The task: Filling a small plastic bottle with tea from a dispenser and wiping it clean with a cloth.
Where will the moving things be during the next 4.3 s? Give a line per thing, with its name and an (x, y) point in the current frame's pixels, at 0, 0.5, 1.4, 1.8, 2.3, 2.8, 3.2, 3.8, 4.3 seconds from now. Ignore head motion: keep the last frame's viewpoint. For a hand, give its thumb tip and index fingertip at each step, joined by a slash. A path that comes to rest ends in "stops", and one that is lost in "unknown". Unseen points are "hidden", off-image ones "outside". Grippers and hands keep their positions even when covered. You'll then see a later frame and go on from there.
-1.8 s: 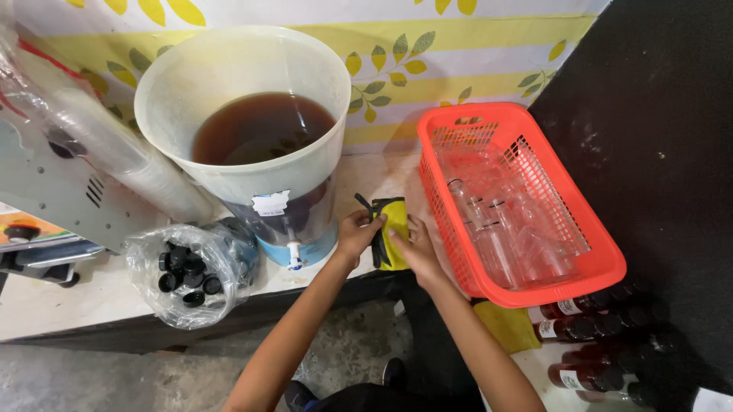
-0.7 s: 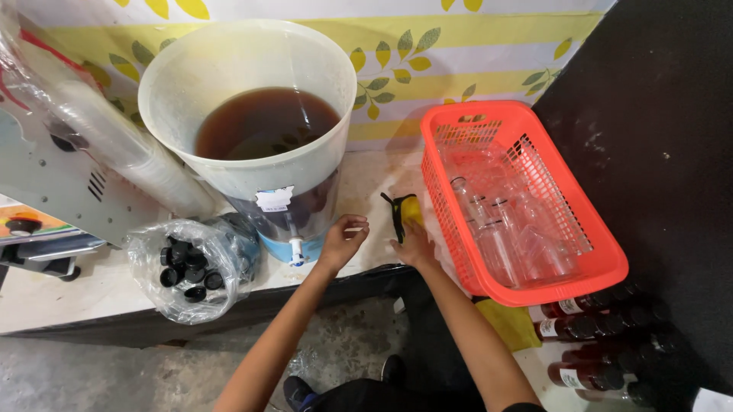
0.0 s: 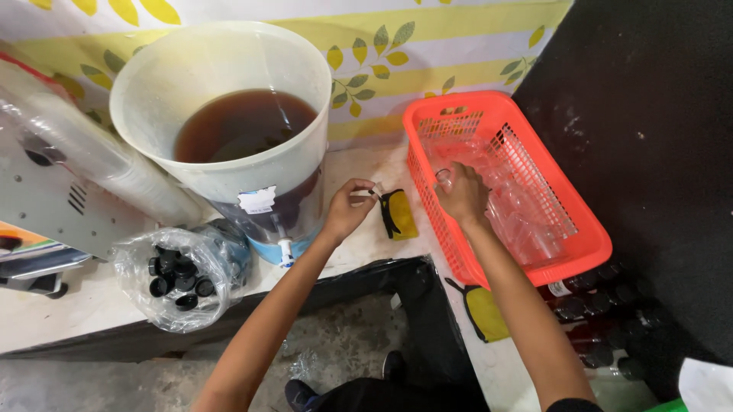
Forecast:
small clear plastic bottle: (448, 184) (452, 179) (370, 180) (359, 195) (357, 215) (354, 231) (352, 237) stops
left hand: (375, 194)/(371, 183) (377, 200)/(373, 187) (379, 195)/(360, 161) (367, 212)/(351, 179) (363, 227)/(349, 200) (360, 242)/(347, 216) (357, 249)/(346, 224) (353, 258)/(343, 230) (308, 302)/(310, 271)
right hand: (436, 188)/(452, 167) (443, 186)/(461, 168) (364, 201)/(381, 163) (359, 220)/(363, 181) (356, 229)/(360, 200) (351, 245)/(356, 218) (350, 248)/(352, 223) (352, 254)/(356, 227) (347, 255)/(357, 228)

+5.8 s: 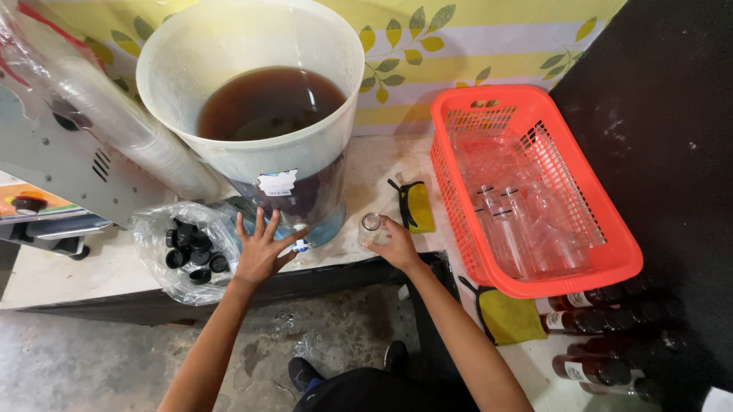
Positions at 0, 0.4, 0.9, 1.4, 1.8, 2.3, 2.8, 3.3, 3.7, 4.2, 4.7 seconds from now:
small clear plastic bottle: (371, 230) (369, 227) (373, 230) (348, 247) (332, 263) (322, 262) (315, 259) stops
right hand: (363, 246)/(373, 216) (357, 240)/(369, 211) (360, 241)/(373, 214) (335, 266)/(339, 234) (321, 280)/(322, 246) (312, 276)/(319, 250) (303, 275)/(314, 249) stops

